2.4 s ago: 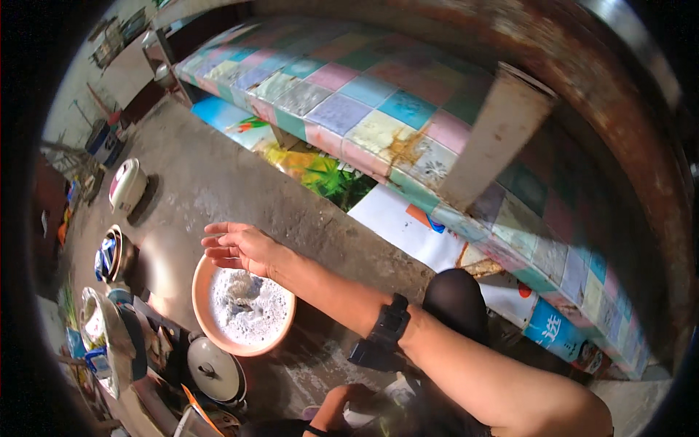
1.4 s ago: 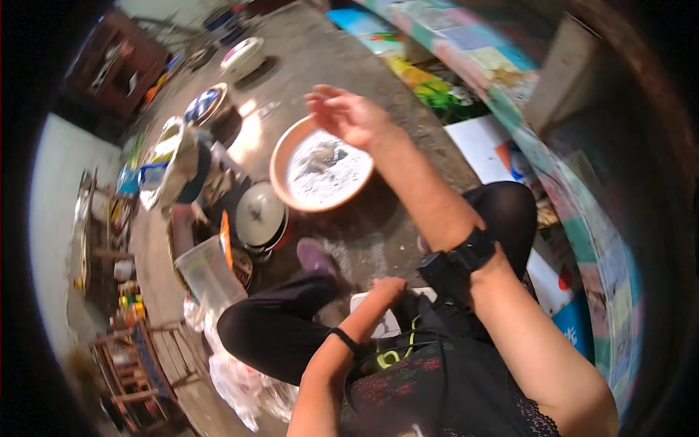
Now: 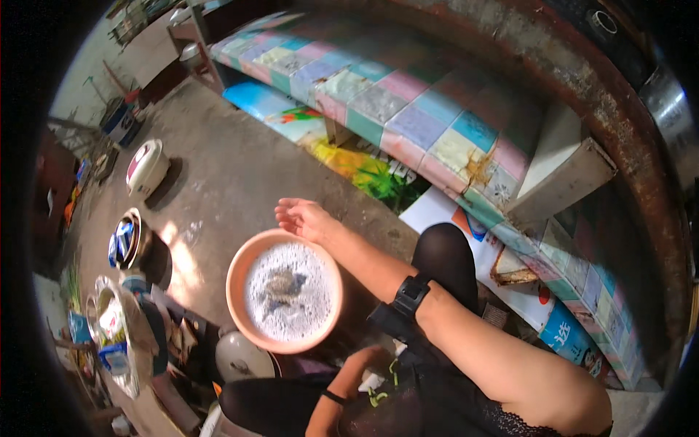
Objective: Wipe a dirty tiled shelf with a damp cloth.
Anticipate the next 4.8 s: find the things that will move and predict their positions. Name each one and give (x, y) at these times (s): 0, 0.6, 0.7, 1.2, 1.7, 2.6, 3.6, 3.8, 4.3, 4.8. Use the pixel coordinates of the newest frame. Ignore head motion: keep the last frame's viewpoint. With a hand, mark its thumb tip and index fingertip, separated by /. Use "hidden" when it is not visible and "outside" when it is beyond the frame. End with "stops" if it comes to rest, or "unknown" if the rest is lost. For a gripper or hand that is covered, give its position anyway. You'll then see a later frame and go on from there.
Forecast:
peach plastic basin: (284, 291) (285, 291) (289, 289) (292, 291) (295, 292) (246, 238) (235, 231) (225, 233) stops
blue and grey cloth: (283, 287) (283, 287) (283, 287) (286, 283) (289, 286) (239, 233) (226, 227) stops
small low stool: hidden (377, 378) (377, 378) (377, 378) (377, 378) (377, 378) (377, 378) (377, 378) (377, 378) (397, 372)
left hand: (374, 367)/(383, 352) (243, 317)/(241, 314) (241, 318)/(236, 316) (238, 318)/(240, 317) (242, 310)/(242, 320) (194, 263)/(197, 270) (213, 256)/(204, 255) (243, 256)/(237, 251) (353, 329)/(354, 322) (410, 375)/(413, 367)
right hand: (285, 213)/(280, 202) (333, 249)/(336, 237) (338, 248)/(341, 242) (332, 243)/(330, 242) (337, 243)/(335, 244) (267, 181)/(269, 181) (274, 205)/(273, 202) (272, 225)/(267, 220) (277, 214)/(268, 206) (271, 176)/(267, 174)

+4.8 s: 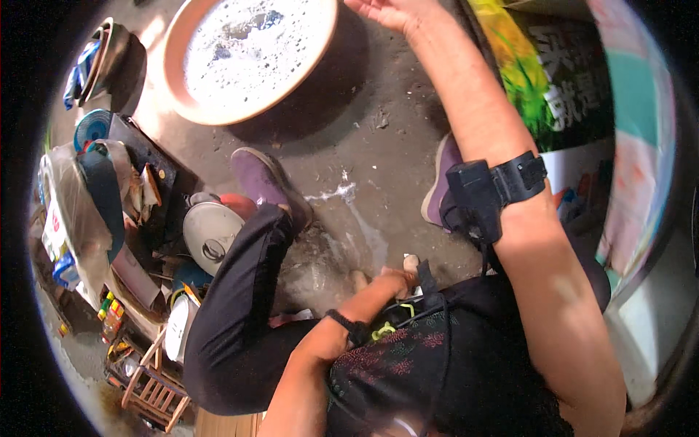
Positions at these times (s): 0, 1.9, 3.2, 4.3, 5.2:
blue and grey cloth: (247, 31) (226, 52) (203, 83) (258, 53) (225, 42)
left hand: (398, 292)/(403, 281) (206, 53)/(226, 38) (211, 74)/(228, 63) (223, 60)/(248, 58) (212, 30)/(228, 26)
right hand: outside (234, 42)/(227, 45) (192, 76)/(186, 63) (271, 41)/(274, 34) (214, 18)/(228, 20)

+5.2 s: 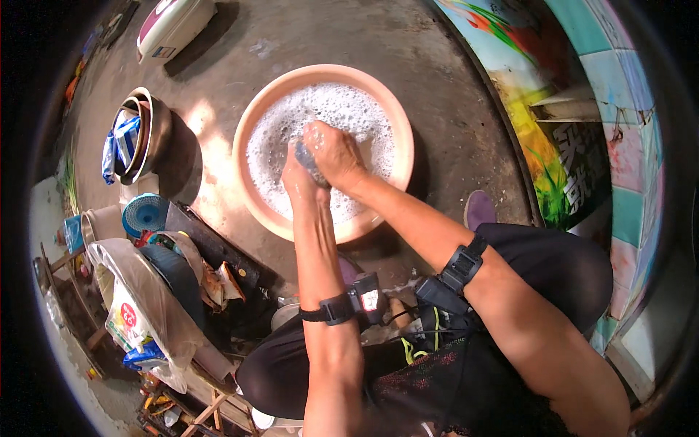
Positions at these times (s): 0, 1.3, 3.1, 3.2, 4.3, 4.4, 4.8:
blue and grey cloth: (310, 160) (277, 162) (248, 143) (245, 147) (244, 158) (247, 162) (253, 152)
left hand: (289, 140)/(303, 134) (244, 136)/(281, 124) (277, 160)/(275, 152) (281, 164)/(273, 156) (236, 141)/(278, 156) (213, 147)/(282, 160) (293, 169)/(278, 160)
right hand: (300, 136)/(310, 136) (253, 135)/(260, 125) (207, 118)/(197, 116) (205, 122)/(196, 122) (203, 104)/(192, 112) (188, 118)/(178, 115) (209, 121)/(188, 118)

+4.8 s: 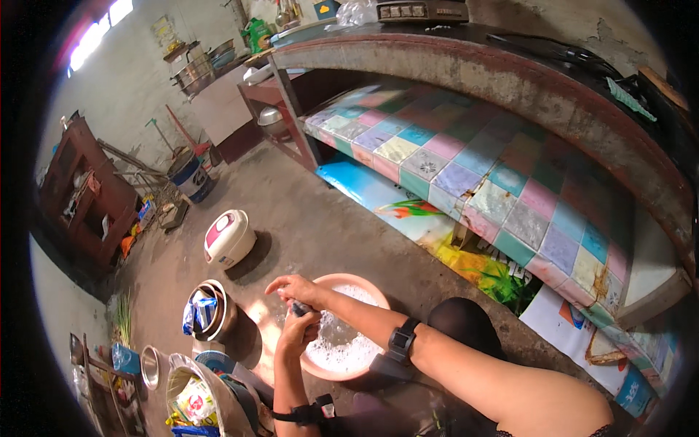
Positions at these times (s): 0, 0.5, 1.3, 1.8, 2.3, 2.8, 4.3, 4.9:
blue and grey cloth: (299, 310) (304, 302) (311, 289) (343, 261) (480, 313) (575, 231) (553, 180) (586, 263)
left hand: (318, 316)/(311, 315) (330, 309)/(319, 306) (327, 297)/(316, 287) (310, 286)/(307, 276) (457, 300)/(453, 267) (551, 226)/(547, 219) (550, 285)/(559, 255) (541, 285)/(552, 250)
right hand: (278, 296)/(268, 293) (303, 293)/(297, 298) (299, 264)/(303, 260) (359, 237)/(352, 224) (498, 294)/(489, 289) (624, 194)/(618, 192) (567, 177)/(566, 169) (578, 268)/(585, 248)

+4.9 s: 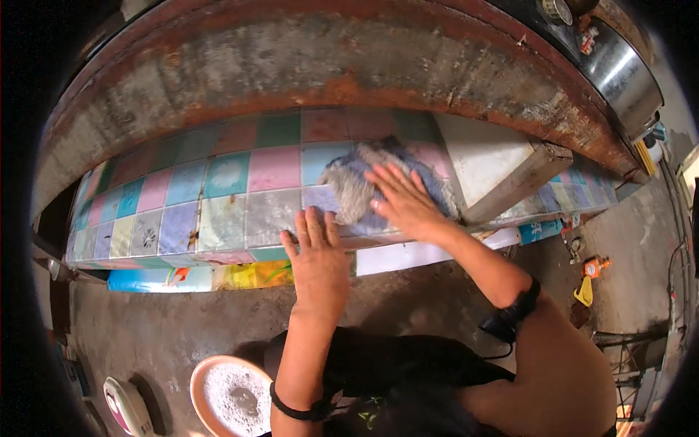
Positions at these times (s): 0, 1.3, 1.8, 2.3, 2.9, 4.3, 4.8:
blue and grey cloth: (382, 188) (331, 136) (257, 149) (193, 166) (291, 200) (183, 221) (283, 214)
left hand: (344, 255)/(326, 214) (338, 257)/(321, 213) (333, 252)/(325, 218) (333, 255)/(331, 233) (318, 276)/(308, 252) (310, 297)/(308, 298) (317, 295)/(316, 294)
right hand: (376, 202)/(371, 173) (317, 146)/(312, 125) (377, 102)/(378, 83) (186, 183)/(176, 168) (298, 215)/(274, 194) (193, 242)/(160, 221) (306, 231)/(258, 209)

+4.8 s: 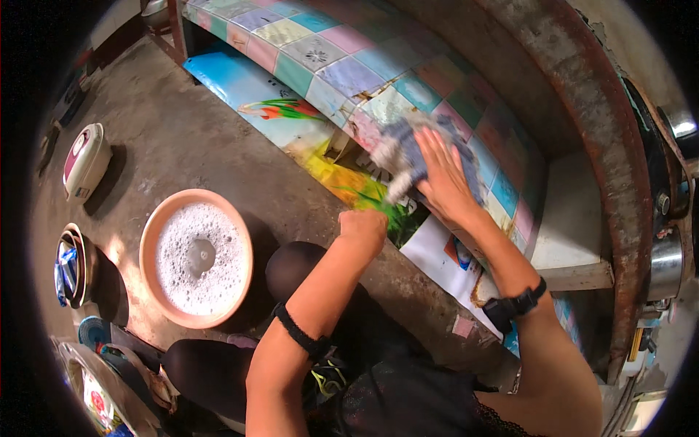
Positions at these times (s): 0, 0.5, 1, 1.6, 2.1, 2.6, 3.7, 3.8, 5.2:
blue and grey cloth: (424, 156) (359, 112) (476, 220) (431, 166) (459, 200) (380, 151) (381, 205) (391, 205) (382, 229)
left hand: (373, 233)/(369, 232) (372, 226)/(362, 224) (377, 234)/(369, 230) (363, 234)/(356, 226) (363, 237)/(357, 231) (357, 219)/(349, 214) (338, 228)/(337, 221) (338, 226)/(336, 219) (158, 177)/(175, 163)
right hand: (421, 182)/(415, 135) (358, 127)/(349, 93) (469, 248)/(479, 207) (416, 196)/(426, 154) (450, 222)/(460, 180) (377, 176)/(371, 142) (390, 219)/(382, 204) (394, 218)/(387, 201) (390, 244)/(379, 235)

